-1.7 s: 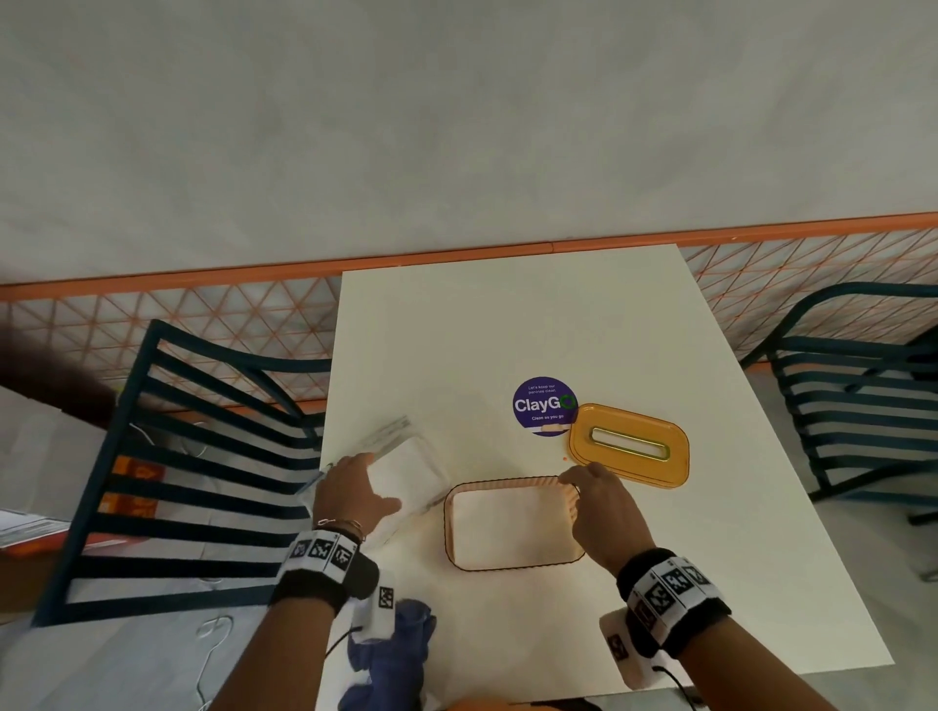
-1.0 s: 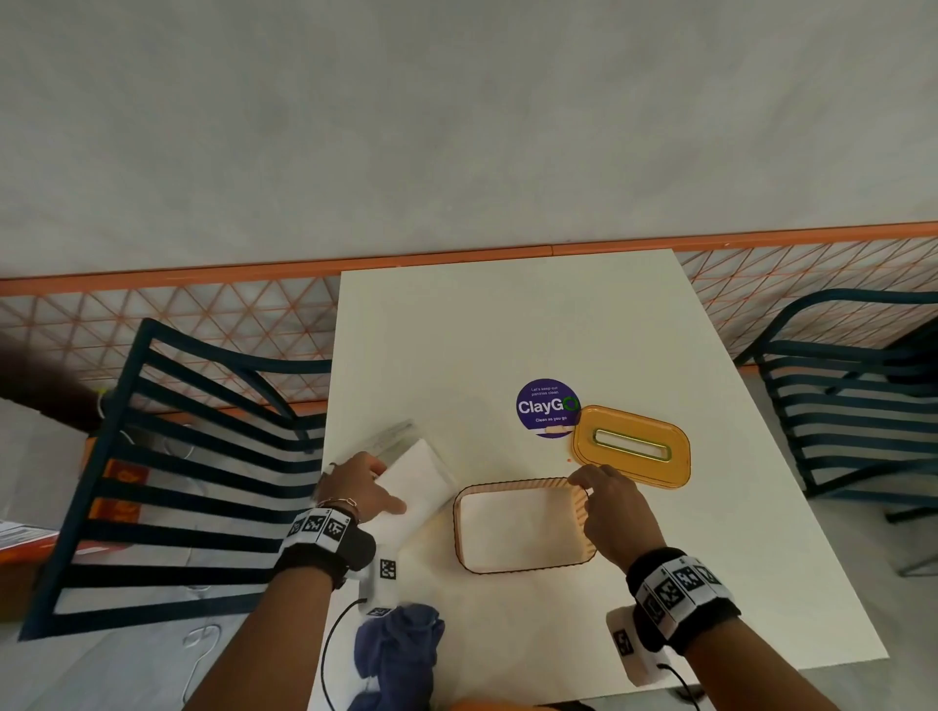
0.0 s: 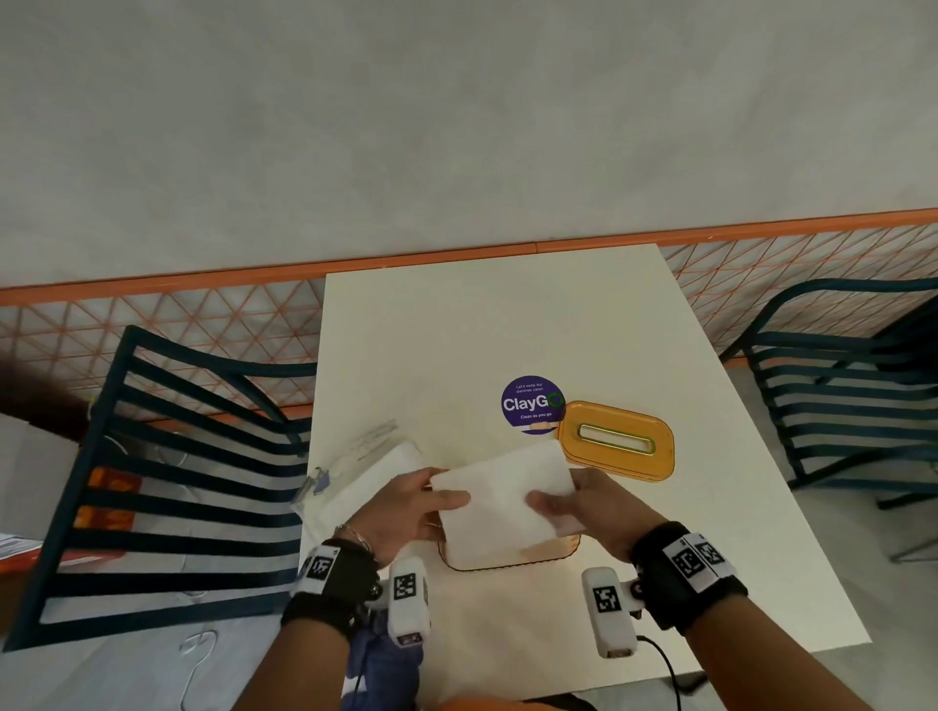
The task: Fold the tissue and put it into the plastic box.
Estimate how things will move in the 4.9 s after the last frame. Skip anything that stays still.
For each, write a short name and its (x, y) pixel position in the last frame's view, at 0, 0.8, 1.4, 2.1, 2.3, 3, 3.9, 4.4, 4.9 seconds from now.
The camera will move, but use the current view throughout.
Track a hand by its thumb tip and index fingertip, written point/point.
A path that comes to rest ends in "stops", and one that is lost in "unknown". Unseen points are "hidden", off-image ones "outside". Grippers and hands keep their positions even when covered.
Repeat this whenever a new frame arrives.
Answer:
stack of white tissues: (504, 503) (508, 519) (506, 522) (514, 522) (515, 524) (512, 531) (512, 531) (512, 531) hidden
stack of white tissues: (371, 485) (371, 485) (371, 485) (371, 485) (371, 485) (371, 485) (385, 493) (416, 515) (515, 514)
left hand: (467, 500)/(466, 484) (466, 531)/(466, 524) (461, 528)/(451, 498) (483, 537)/(504, 501) (483, 534)/(503, 502) (490, 509)/(492, 483) (400, 516)/(360, 478) (421, 527)/(416, 501) (480, 517)/(482, 503)
right hand: (528, 496)/(524, 492) (533, 504)/(543, 489) (548, 503)/(551, 490) (553, 526)/(534, 502) (548, 526)/(534, 503) (551, 516)/(535, 488) (582, 510)/(576, 490) (466, 533)/(490, 441) (538, 500)/(536, 491)

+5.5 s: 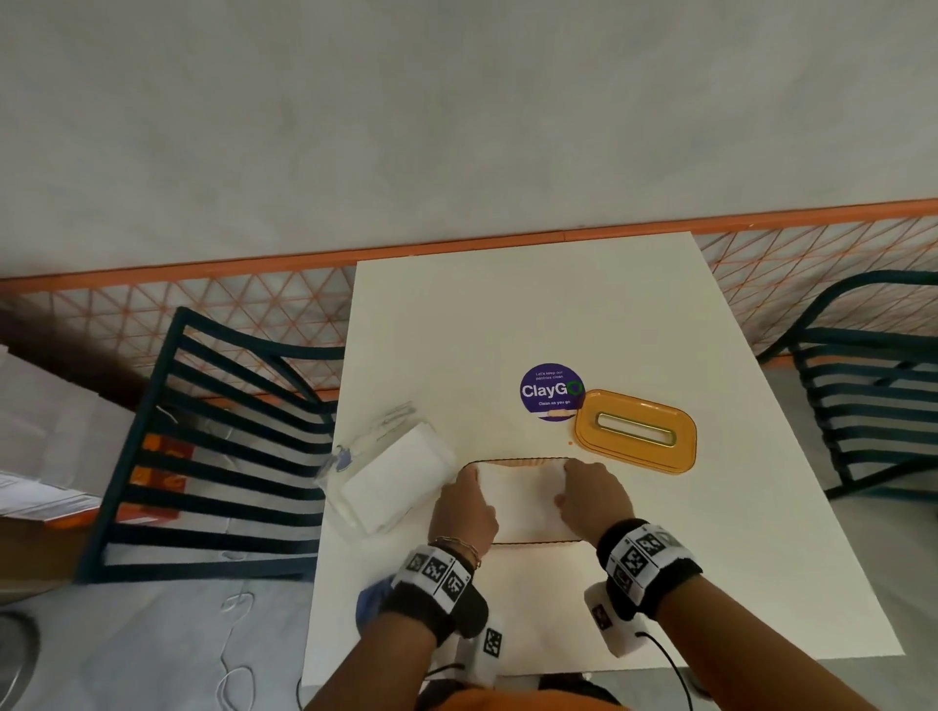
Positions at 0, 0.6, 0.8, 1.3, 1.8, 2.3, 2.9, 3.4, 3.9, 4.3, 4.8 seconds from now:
stack of white tissues: (396, 478) (396, 478) (396, 478) (396, 478) (379, 460) (377, 464) (432, 501) (520, 493) (524, 502) stops
left hand: (489, 505)/(475, 470) (495, 503)/(495, 461) (501, 510)/(511, 483) (416, 461)/(404, 446) (413, 493)/(380, 445) (406, 494)/(376, 454) (455, 518)/(458, 490) (492, 511)/(487, 485) (481, 511)/(475, 482) (474, 504)/(466, 453) (488, 516)/(507, 482)
right hand: (559, 494)/(567, 475) (565, 500)/(553, 471) (558, 519)/(544, 486) (561, 476)/(560, 457) (592, 483)/(578, 460) (589, 481)/(578, 457) (476, 497)/(479, 451) (539, 492)/(544, 477) (567, 491)/(572, 485) (567, 495)/(581, 476) (560, 521)/(541, 485)

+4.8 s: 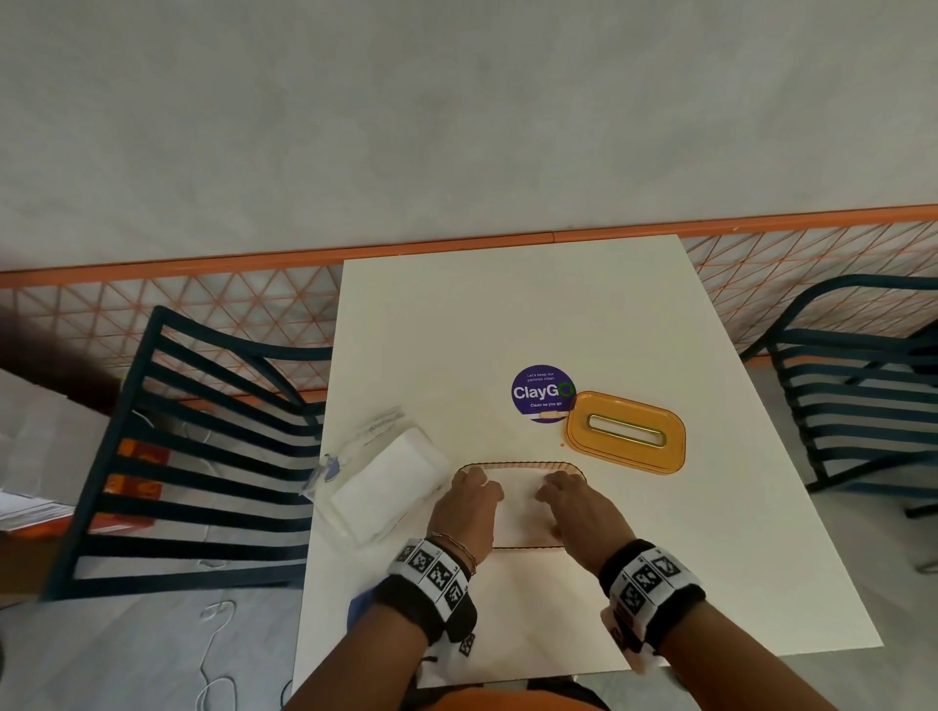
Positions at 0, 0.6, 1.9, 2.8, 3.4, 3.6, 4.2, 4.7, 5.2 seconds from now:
stack of white tissues: (387, 484) (396, 470) (457, 452) (536, 482) (520, 504) (522, 504) (521, 505) stops
left hand: (482, 520)/(501, 486) (411, 503)/(364, 453) (457, 486)/(460, 450) (526, 506)/(513, 482) (486, 507)/(462, 472) (487, 508)/(462, 467) (491, 519)/(464, 462) (494, 525)/(497, 479) (458, 472)/(460, 461)
right hand: (555, 524)/(536, 488) (587, 495)/(577, 472) (483, 501)/(486, 436) (547, 449)/(546, 435) (567, 499)/(574, 486) (574, 497)/(577, 485) (583, 496)/(581, 488) (552, 525)/(537, 482) (553, 512)/(542, 475)

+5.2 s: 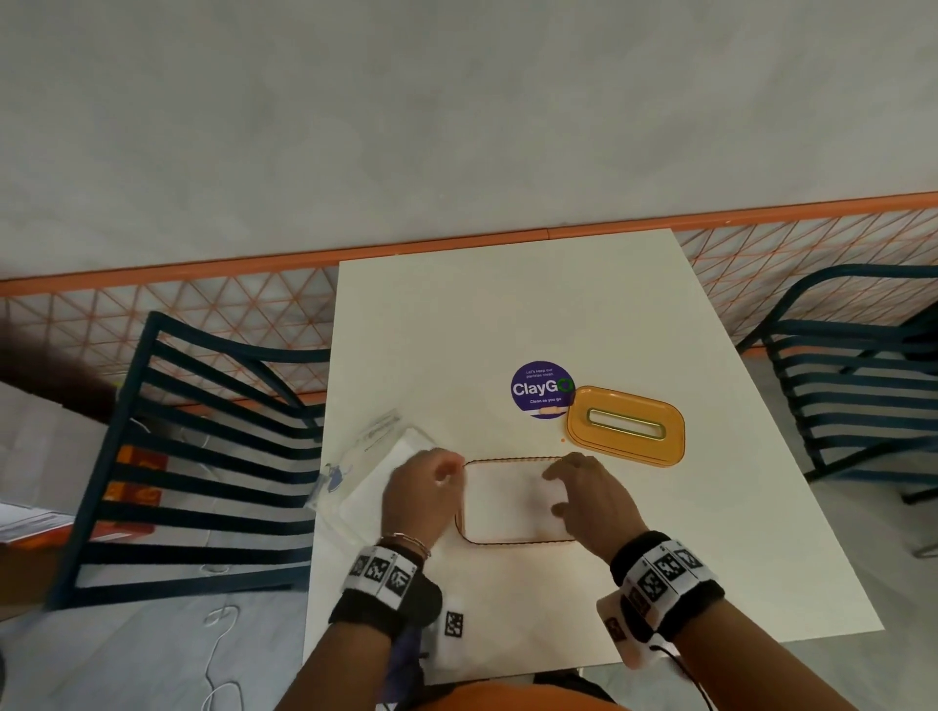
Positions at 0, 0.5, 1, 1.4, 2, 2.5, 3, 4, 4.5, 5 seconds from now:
stack of white tissues: (380, 485) (380, 485) (393, 473) (394, 477) (402, 477) (398, 476) (376, 475) (500, 453) (528, 480) (505, 480)
left hand: (460, 470)/(462, 458) (410, 505)/(372, 464) (402, 493)/(376, 472) (386, 478)/(380, 459) (376, 477)/(379, 490) (380, 475)/(378, 489) (366, 468)/(362, 454) (487, 465)/(491, 436) (525, 506)/(516, 467) (483, 484)/(475, 473)
right hand: (556, 506)/(544, 470) (572, 500)/(568, 469) (568, 507)/(568, 474) (568, 506)/(568, 473) (573, 507)/(574, 472) (568, 503)/(570, 467) (517, 479)/(531, 447) (523, 464)/(533, 435) (515, 497)/(524, 466) (550, 471)/(554, 458)

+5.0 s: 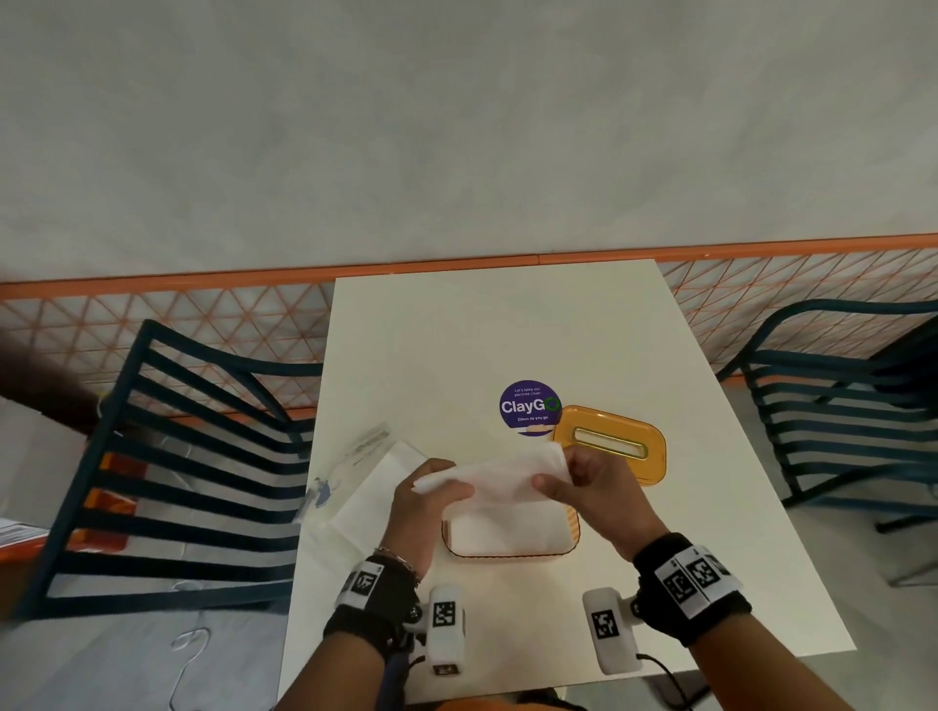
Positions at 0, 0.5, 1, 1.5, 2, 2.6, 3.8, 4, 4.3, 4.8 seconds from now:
stack of white tissues: (495, 478) (515, 498) (514, 496) (510, 514) stops
left hand: (471, 494)/(464, 484) (495, 519)/(483, 483) (480, 495)/(478, 474) (467, 508)/(447, 473) (458, 513)/(443, 473) (488, 559)/(489, 499) (503, 544)/(504, 495) (504, 547)/(501, 502) (508, 528)/(500, 502) (493, 501)/(491, 498)
right hand: (536, 482)/(541, 470) (528, 515)/(533, 483) (534, 488)/(545, 466) (545, 492)/(559, 485) (542, 500)/(551, 483) (543, 555)/(529, 494) (517, 545)/(512, 491) (518, 543)/(508, 504) (521, 537)/(518, 533) (535, 507)/(527, 499)

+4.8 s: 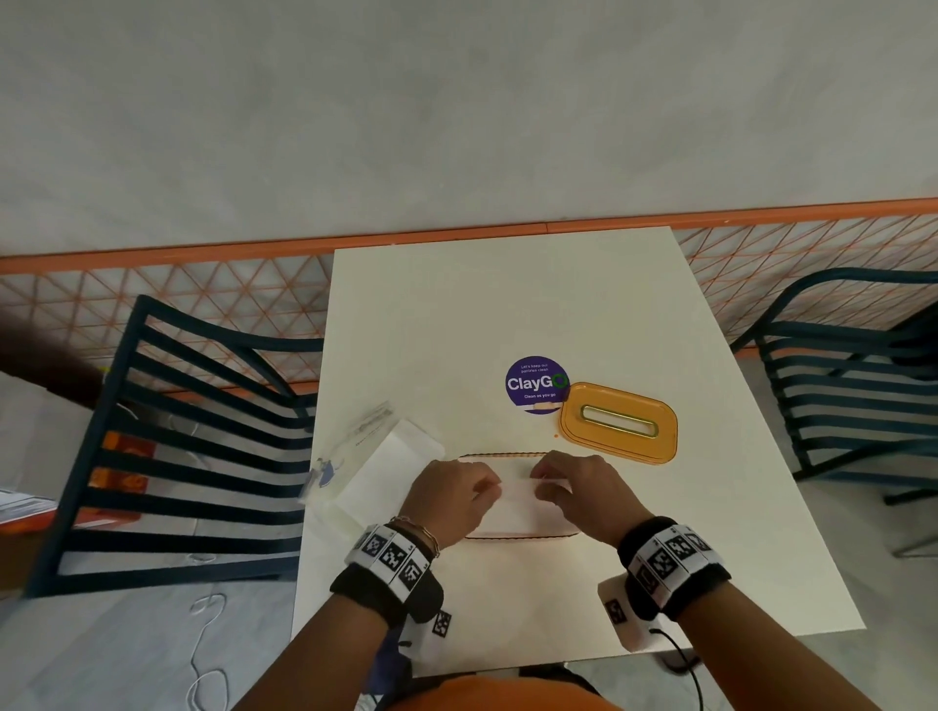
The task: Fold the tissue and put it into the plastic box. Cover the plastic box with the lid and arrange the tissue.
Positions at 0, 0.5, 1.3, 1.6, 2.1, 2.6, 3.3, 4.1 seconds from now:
orange slotted plastic lid: (617, 422) (617, 422) (617, 422) (617, 422) (618, 420) (619, 423) (522, 479) (496, 499)
left hand: (499, 483)/(497, 479) (493, 463)/(489, 459) (456, 515)/(478, 497) (538, 530)/(521, 482) (520, 567)/(534, 489) (505, 565)/(534, 490) (530, 561)/(528, 502) (440, 503)/(434, 498)
right hand: (542, 488)/(534, 480) (547, 471)/(539, 463) (561, 495)/(543, 494) (555, 490)/(535, 491) (621, 458)/(626, 401) (637, 473)/(642, 388) (558, 546)/(540, 436) (540, 555)/(509, 450)

